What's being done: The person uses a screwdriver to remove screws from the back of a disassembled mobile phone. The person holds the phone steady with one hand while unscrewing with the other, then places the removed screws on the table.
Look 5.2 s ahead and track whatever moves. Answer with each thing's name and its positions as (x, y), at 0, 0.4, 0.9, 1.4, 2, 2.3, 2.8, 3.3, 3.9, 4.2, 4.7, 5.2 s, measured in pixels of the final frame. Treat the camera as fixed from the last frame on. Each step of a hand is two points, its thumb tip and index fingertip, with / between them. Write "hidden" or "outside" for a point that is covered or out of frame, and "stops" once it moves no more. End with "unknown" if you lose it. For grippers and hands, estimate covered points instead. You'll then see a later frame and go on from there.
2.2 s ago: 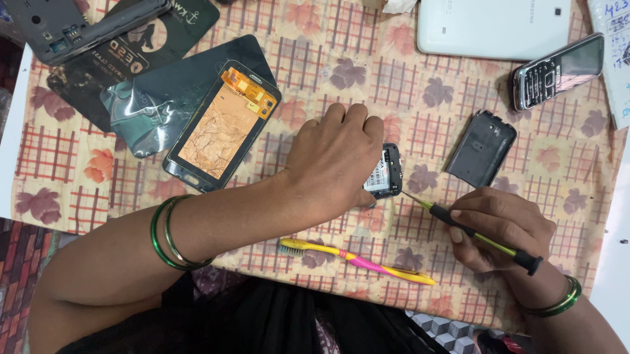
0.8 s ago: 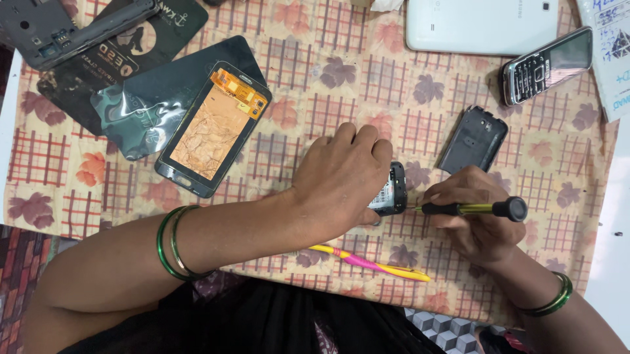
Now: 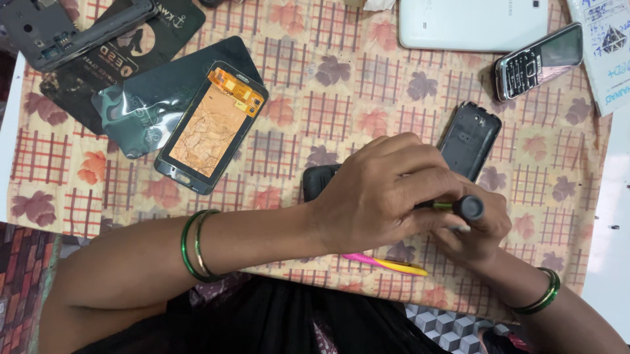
black and yellow screwdriver: (449, 206) (450, 194) (450, 191) (451, 194) (450, 198) (450, 195) (450, 192) (451, 195) (457, 207) (443, 196) (486, 209) (467, 214)
small black phone with open back: (321, 182) (318, 179) (316, 177) (317, 178) (319, 180) (317, 177) (315, 176) (315, 175) (317, 176) (317, 176) (374, 185) (378, 190)
left hand: (463, 233)/(460, 193) (438, 198)/(456, 184) (427, 194)/(460, 189) (441, 205)/(458, 188) (441, 214)/(452, 190) (435, 201)/(455, 186) (430, 199)/(455, 181) (429, 210)/(458, 186) (438, 221)/(460, 196) (431, 213)/(451, 194) (382, 205)/(368, 134) (357, 222)/(365, 153)
right hand: (420, 209)/(440, 188) (432, 201)/(430, 194) (435, 200)/(434, 199) (433, 205)/(428, 191) (435, 209)/(433, 199) (433, 205)/(432, 202) (430, 204)/(426, 191) (431, 204)/(432, 199) (427, 218)/(436, 201) (432, 205)/(429, 197) (461, 214)/(462, 193) (434, 205)/(448, 194)

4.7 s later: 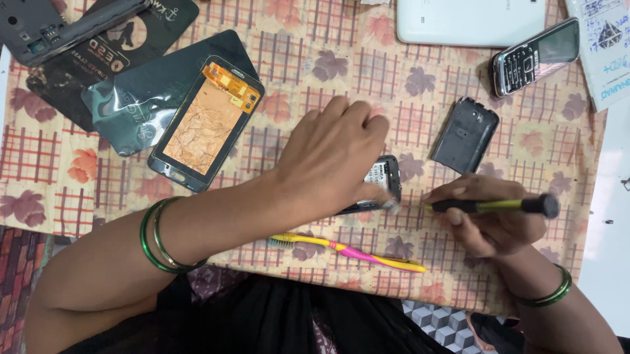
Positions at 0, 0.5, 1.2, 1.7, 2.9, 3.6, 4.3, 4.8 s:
black and yellow screwdriver: (484, 206) (466, 211) (467, 206) (466, 203) (461, 213) (446, 201) (440, 213) (444, 209)
small black phone with open back: (372, 182) (375, 187) (375, 188) (375, 188) (376, 189) (379, 192) (319, 179) (321, 178)
left hand: (380, 202)/(365, 130) (355, 219)/(362, 150) (358, 219)/(362, 152) (355, 222)/(362, 152) (355, 219)/(365, 151) (355, 220)/(368, 157) (448, 235)/(445, 203) (441, 230)/(451, 203)
right hand: (459, 211)/(460, 189) (433, 202)/(446, 191) (439, 200)/(458, 185) (438, 198)/(466, 180) (430, 214)/(426, 204) (443, 204)/(412, 192) (430, 226)/(437, 207) (434, 222)/(437, 201)

